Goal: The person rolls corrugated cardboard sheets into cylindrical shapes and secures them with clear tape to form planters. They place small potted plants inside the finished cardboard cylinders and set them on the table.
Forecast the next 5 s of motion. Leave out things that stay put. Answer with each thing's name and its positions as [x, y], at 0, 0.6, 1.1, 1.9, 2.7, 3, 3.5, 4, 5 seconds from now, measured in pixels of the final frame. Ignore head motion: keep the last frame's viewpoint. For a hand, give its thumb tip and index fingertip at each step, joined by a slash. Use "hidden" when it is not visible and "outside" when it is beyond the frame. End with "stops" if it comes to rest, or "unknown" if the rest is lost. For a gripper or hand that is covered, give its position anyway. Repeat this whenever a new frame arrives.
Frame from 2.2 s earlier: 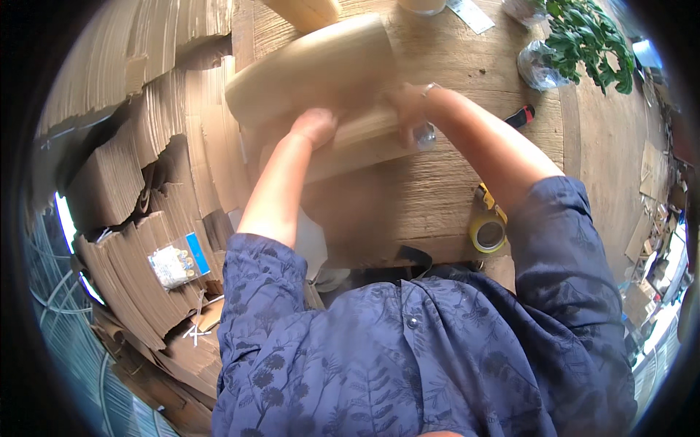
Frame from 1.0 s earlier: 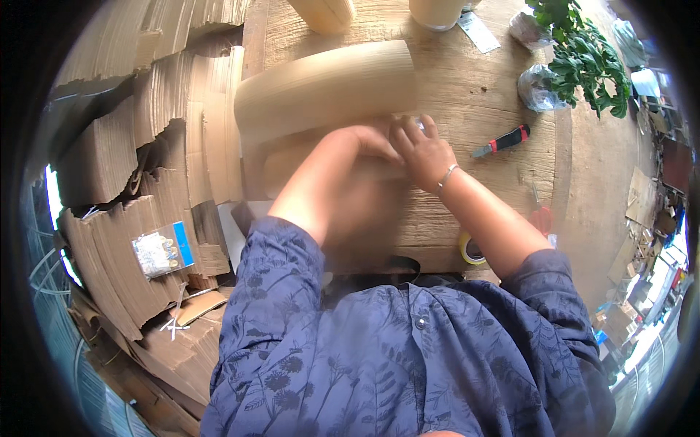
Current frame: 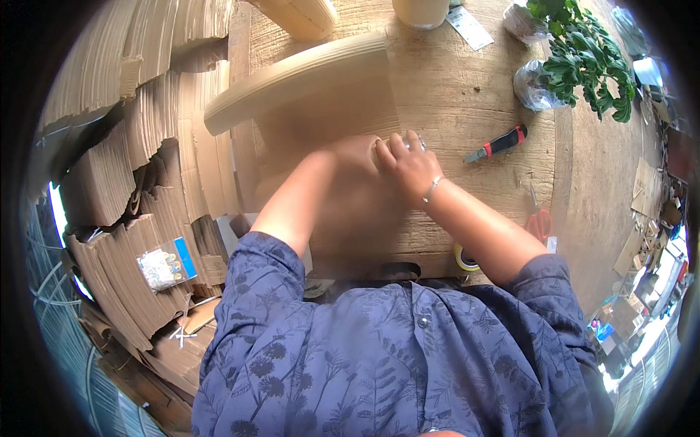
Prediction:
corrugated cardboard sheet rolled around a plastic-wrapped pot: [337, 166] [329, 151] [330, 146] [337, 138] [329, 136] [331, 138] [332, 144] [345, 134] [340, 145]
taped cardboard cylinder with plastic-wrapped base: [420, 11] [420, 11] outside [488, 16] [370, 224] [356, 201] [377, 194] [353, 197] [380, 197]
left hand: [382, 183]/[382, 160] [392, 192]/[372, 118] [383, 175]/[371, 108] [373, 156]/[359, 100] [367, 151]/[357, 99] [366, 154]/[356, 100] [377, 159]/[363, 104] [399, 125]/[390, 95] [378, 163]/[363, 104]
right hand: [390, 175]/[381, 142] [385, 144]/[372, 120] outside [547, 4]/[554, 0] [337, 324]/[338, 313] [278, 286]/[281, 278] [359, 265]/[361, 255] [406, 194]/[387, 202] [379, 213]/[372, 205]

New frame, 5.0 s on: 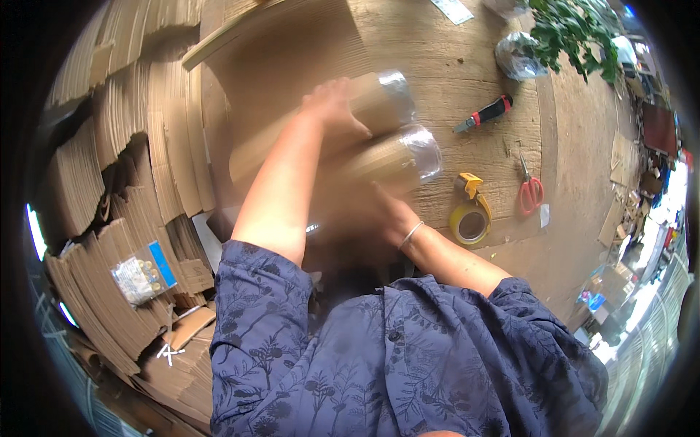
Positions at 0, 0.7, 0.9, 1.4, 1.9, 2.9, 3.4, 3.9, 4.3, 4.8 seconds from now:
corrugated cardboard sheet rolled around a plastic-wrapped pot: [323, 122] [316, 119] [321, 116] [332, 117] [316, 114] [316, 122] [315, 123] [318, 138] [335, 158] [338, 170]
taped cardboard cylinder with plastic-wrapped base: [366, 177] [368, 179] [301, 207] [375, 179] [396, 222] outside outside stops
left hand: [364, 137]/[344, 79] [380, 130]/[357, 77] [382, 82]/[370, 64] [383, 96]/[372, 66] [362, 125]/[342, 74] [362, 135]/[339, 81] [346, 136]/[330, 85] [359, 161]/[348, 100] [373, 186]/[371, 124] [379, 188]/[383, 144]
right hand: [368, 192]/[358, 186] [363, 228]/[357, 230] [328, 262]/[317, 244] [311, 264]/[303, 250] [423, 304]/[422, 295] outside [397, 22]/outside [386, 137]/[394, 113] [411, 183]/[420, 129] [402, 187]/[391, 169]

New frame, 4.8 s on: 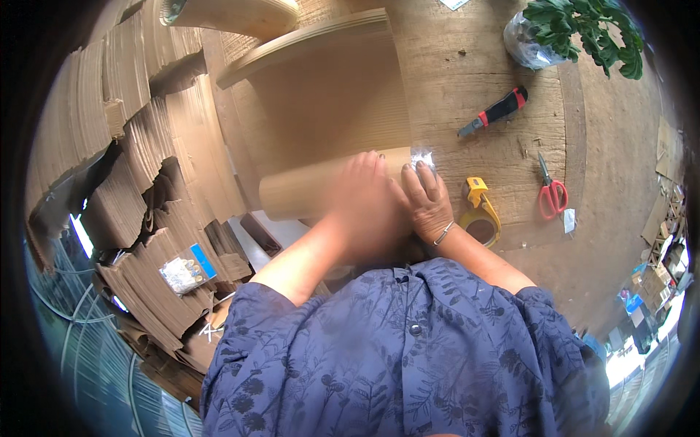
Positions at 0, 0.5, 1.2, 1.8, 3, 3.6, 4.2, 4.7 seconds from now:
corrugated cardboard sheet rolled around a plastic-wrapped pot: [341, 181] [343, 180] [345, 179] [345, 148] [352, 159] [350, 135] [360, 161] [362, 179]
left hand: [384, 195]/[383, 155] [383, 203]/[382, 151] [387, 198]/[387, 147] [378, 165]/[387, 117] [389, 187]/[392, 129] [392, 156]/[405, 91] [386, 171]/[384, 120] [402, 198]/[389, 134]
right hand: [406, 194]/[391, 180] [404, 133]/[413, 117] [405, 134]/[410, 120] [406, 159]/[388, 120] [423, 195]/[423, 157] [418, 146]/[414, 96] [432, 161]/[437, 138] [422, 128]/[420, 123]

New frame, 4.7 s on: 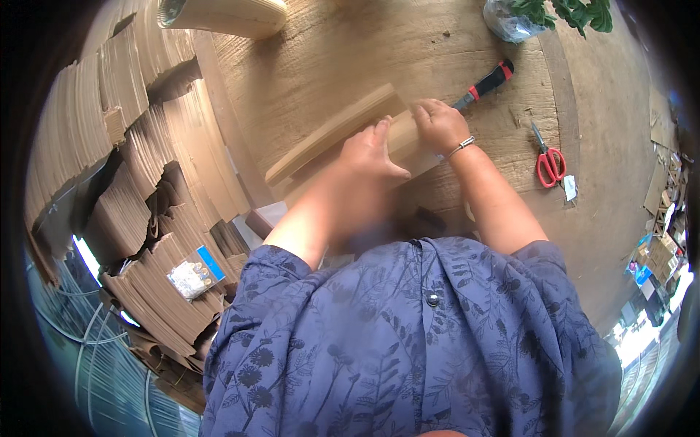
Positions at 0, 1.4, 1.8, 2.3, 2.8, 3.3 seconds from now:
corrugated cardboard sheet rolled around a plastic-wrapped pot: [363, 162] [345, 144] [343, 137] [341, 140] [340, 139] [342, 146]
left hand: [404, 177]/[385, 117] [389, 150]/[364, 96] [352, 90]/[343, 68] [368, 92]/[366, 89] [371, 97]/[372, 93] [389, 140]/[374, 98]
right hand: [416, 107]/[414, 104] [409, 133]/[383, 93] [416, 128]/[385, 91] [415, 127]/[386, 97] [409, 126]/[385, 100] [415, 114]/[417, 78]

